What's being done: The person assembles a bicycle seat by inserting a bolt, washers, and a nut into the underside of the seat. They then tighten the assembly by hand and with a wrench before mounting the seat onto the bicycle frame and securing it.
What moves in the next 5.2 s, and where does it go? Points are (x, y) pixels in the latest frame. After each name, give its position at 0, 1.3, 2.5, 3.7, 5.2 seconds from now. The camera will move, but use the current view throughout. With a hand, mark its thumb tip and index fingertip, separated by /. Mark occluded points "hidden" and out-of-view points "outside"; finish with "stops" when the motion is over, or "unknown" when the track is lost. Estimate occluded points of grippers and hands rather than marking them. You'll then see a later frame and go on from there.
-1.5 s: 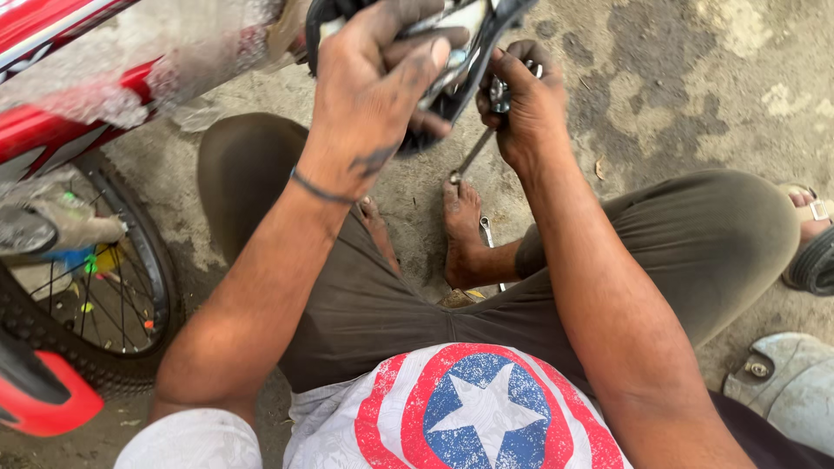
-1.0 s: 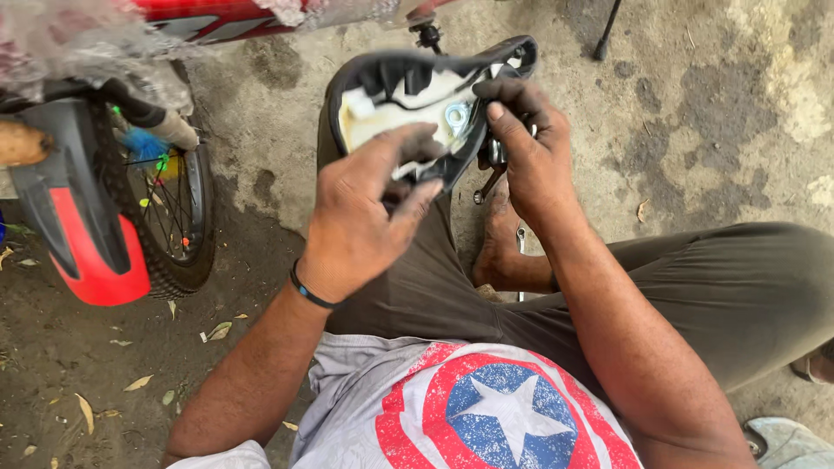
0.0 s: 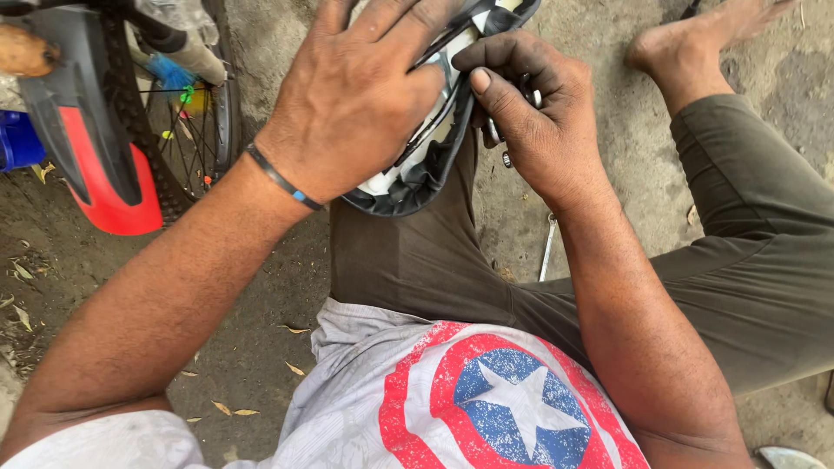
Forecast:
black bicycle saddle: (430, 111) (416, 86) (448, 59) (421, 69) (427, 102)
silver combination wrench: (506, 154) (547, 171) hidden (591, 127) (591, 127)
silver seat post clamp ring: hidden (529, 138) (525, 106) (513, 109) (513, 109)
left hand: (418, 89)/(405, 89) (390, 95)/(369, 69) (411, 106)/(408, 81) (418, 138)/(415, 109) (430, 139)/(440, 116)
right hand: (473, 74)/(465, 66) (537, 113)/(537, 118) (526, 122)/(553, 107) (525, 116)/(532, 108) (469, 110)/(453, 98)

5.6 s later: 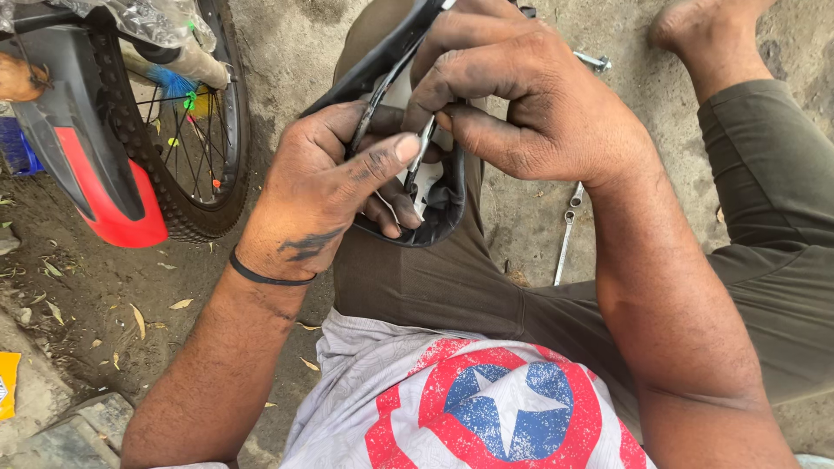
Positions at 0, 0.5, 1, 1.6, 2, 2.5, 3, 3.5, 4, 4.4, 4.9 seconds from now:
black bicycle saddle: (397, 124) (417, 98) (454, 85) (453, 74) (428, 96) (423, 129) (414, 132) (409, 131) (402, 134) (412, 136) (412, 146)
silver rail clamp plate: (422, 146) (416, 144) (446, 125) (438, 122) (429, 136) (438, 153) (429, 155) (428, 156) (426, 158) (425, 159) (425, 147)
silver rail clamp plate: (483, 113) (483, 113) (483, 113) (542, 53) outside (383, 128) (377, 134) (369, 133) (371, 138) (382, 138) (382, 144)
left hand: (410, 143)/(420, 131) (408, 133)/(414, 130) (442, 131)/(440, 120) (430, 133)/(430, 100) (418, 150)/(420, 128) (431, 166)/(435, 130) (430, 172)/(432, 121) (427, 171)/(427, 111) (436, 178)/(425, 109) (434, 177)/(428, 110) (438, 182)/(438, 127)
right hand: (459, 131)/(431, 124) (539, 43)/(514, 31) (542, 78)/(542, 76) (485, 122)/(482, 111) outside (414, 129)/(408, 106) (411, 137)/(409, 113) (399, 130)/(404, 121) (400, 136)/(407, 121) (409, 135)/(417, 113) (410, 144)/(406, 123)

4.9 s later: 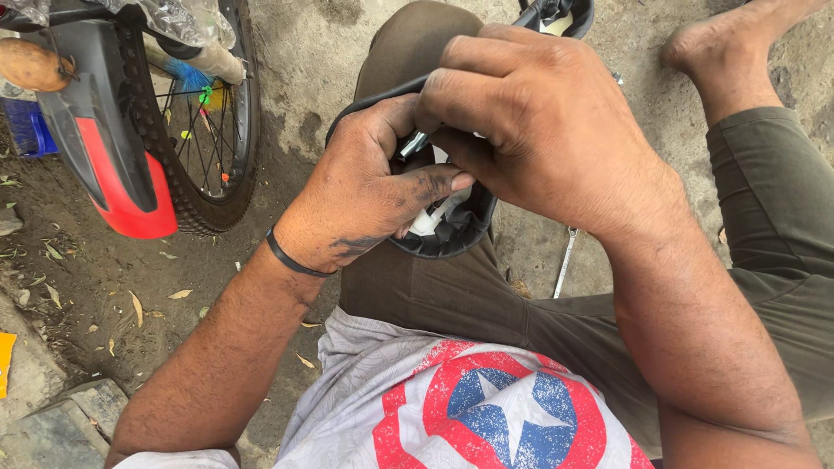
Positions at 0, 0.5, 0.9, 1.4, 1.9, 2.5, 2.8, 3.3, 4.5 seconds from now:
black bicycle saddle: (440, 146) (439, 114) (446, 98) (448, 121) (436, 145) (430, 143) (435, 145) (442, 139) (467, 89)
silver rail clamp plate: (454, 147) (454, 134) (452, 135) (454, 152) (449, 164) (446, 171) (444, 175) (441, 182) (452, 144)
silver rail clamp plate: (414, 143) (407, 113) (405, 111) (397, 131) (389, 144) (378, 161) (386, 151) (395, 149) (419, 115)
silver seat post clamp ring: (545, 102) (545, 102) (580, 61) outside (408, 168) (421, 170) (423, 155) (425, 171) (432, 129)
long bolt with nut and washer: (618, 79) (618, 79) (618, 79) (618, 79) hidden hidden hidden hidden (611, 52)
left hand: (467, 183)/(468, 126) (454, 160)/(443, 124) (457, 157)/(443, 119) (457, 174)/(441, 136) (462, 201)/(451, 129) (450, 205)/(442, 152) (443, 178)/(447, 148) (429, 157)/(445, 154) (448, 126)/(456, 109)
right hand: (442, 143)/(441, 122) outside (531, 133)/(518, 120) outside (439, 181)/(409, 138) (454, 188)/(413, 160) (444, 186)/(426, 151) (469, 180)/(474, 155) (611, 86)/(619, 59)

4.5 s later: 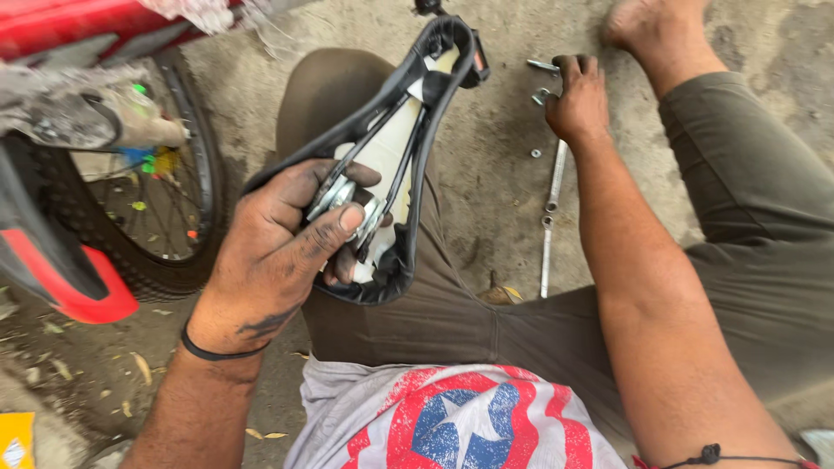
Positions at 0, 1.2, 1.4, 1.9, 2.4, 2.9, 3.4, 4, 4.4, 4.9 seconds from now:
black bicycle saddle: (375, 163) (394, 177) (389, 186) (379, 196) (371, 199) (367, 199) (371, 200) (376, 220) (379, 216) (383, 226)
silver rail clamp plate: (369, 219) (386, 214) (380, 217) (371, 230) (372, 229) (374, 230) (376, 231) (357, 241) stops
silver rail clamp plate: (327, 198) (346, 186) (342, 187) (331, 201) (333, 201) (331, 204) (337, 201) (327, 206) (330, 198) (336, 200)
silver seat post clamp ring: (347, 206) (369, 204) (362, 206) (341, 237) (331, 248) (323, 253) (327, 250) (314, 260) (312, 253) (321, 275)
long bolt with nut and washer: (546, 66) (416, 236) (401, 234) (410, 256) (418, 249) (420, 243) (422, 241) (400, 261) (395, 263) (387, 266)
left hand: (359, 207)/(370, 180) (376, 200)/(386, 173) (372, 202)/(384, 179) (356, 216)/(377, 190) (357, 218)/(379, 189) (378, 232)/(375, 182) (366, 219)/(378, 181) (353, 227)/(372, 199) (360, 221)/(377, 200) (365, 225)/(385, 205)
right hand: (552, 97)/(556, 71) (427, 291)/(445, 264) (416, 296)/(426, 273) (417, 325)/(382, 274) (424, 304)/(385, 263) (432, 289)/(393, 242) (434, 297)/(407, 251) (395, 320)/(390, 264) (380, 328)/(374, 275) (374, 324)/(391, 283)

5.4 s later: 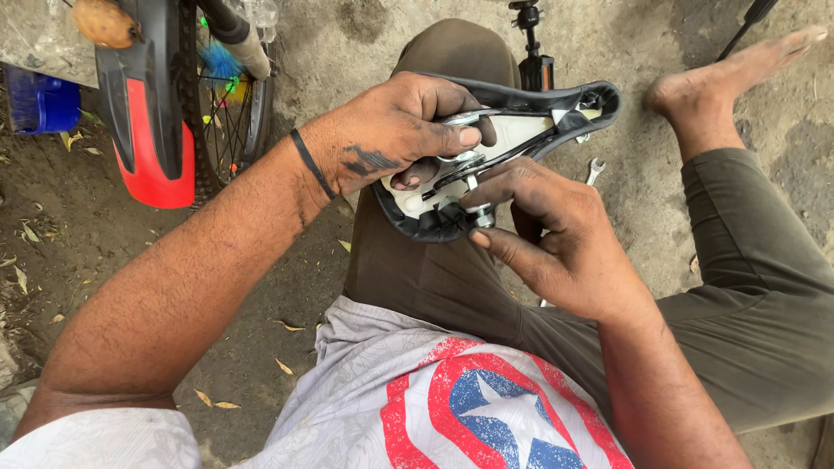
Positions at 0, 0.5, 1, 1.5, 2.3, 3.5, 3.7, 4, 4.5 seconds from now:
black bicycle saddle: (485, 146) (488, 145) (490, 139) (487, 140) (482, 140) (484, 135) (478, 133) stops
long bolt with nut and washer: (477, 202) (466, 199) (475, 189) (472, 190) (481, 193) (491, 189) (486, 183) (480, 179) (473, 185)
left hand: (479, 139)/(488, 142) (478, 143)/(493, 141) (477, 140)/(490, 136) (477, 136)/(491, 133) (475, 162)/(488, 134) (466, 144)/(494, 130) (465, 121)/(488, 128) (456, 112)/(477, 125) (458, 121)/(477, 123)
right hand: (475, 240)/(470, 204) (463, 226)/(488, 179) (475, 212)/(486, 175) (475, 214)/(484, 188) (472, 202)/(492, 171) (491, 212)/(502, 180) (486, 210)/(498, 179) (473, 201)/(504, 187) (473, 201)/(494, 199)

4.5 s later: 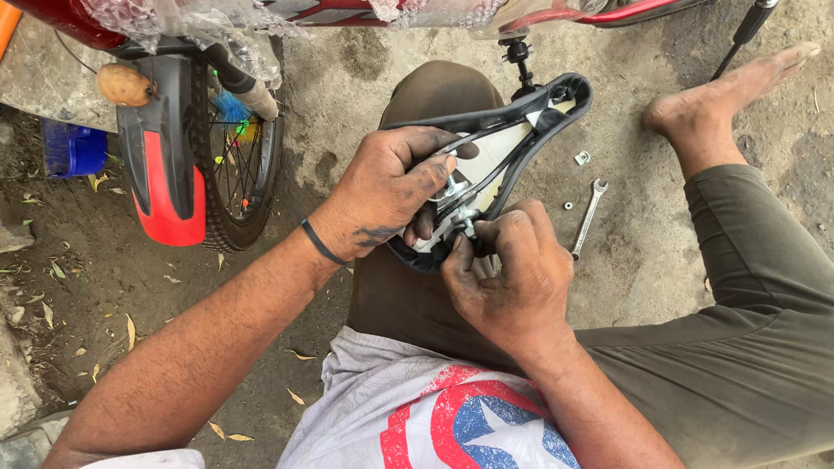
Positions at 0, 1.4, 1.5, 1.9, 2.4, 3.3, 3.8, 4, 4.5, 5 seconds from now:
black bicycle saddle: (469, 167) (477, 169) (478, 165) (486, 160) (486, 164) (491, 170) (491, 157) (489, 159) (488, 164) (493, 158)
silver rail clamp plate: (456, 198) (460, 201) (458, 198) (457, 198) (451, 201) (446, 200) (459, 196) (457, 195) (462, 202) (475, 194)
silver seat post clamp ring: (446, 188) (456, 190) (454, 186) (439, 190) (438, 191) (430, 185) (444, 181) (450, 185) (454, 192) (464, 184)
long bolt with nut and washer: (465, 221) (471, 225) (472, 221) (467, 222) (468, 226) (457, 224) (472, 210) (472, 210) (475, 220) (491, 213)
left hand: (449, 161)/(468, 161) (466, 159)/(458, 165) (465, 160)/(450, 164) (459, 166)/(442, 170) (450, 168)/(449, 184) (455, 157)/(445, 183) (462, 159)/(464, 173) (456, 177)/(466, 173) (453, 185)/(456, 173) (457, 181)/(474, 168)
right hand: (467, 237)/(486, 236) (464, 233)/(488, 237) (463, 231)/(485, 236) (459, 233)/(485, 228) (456, 236)/(484, 230) (458, 244)/(473, 232) (476, 222)/(490, 221) (471, 216)/(488, 215) (463, 225)/(485, 222) (486, 225)/(500, 211)

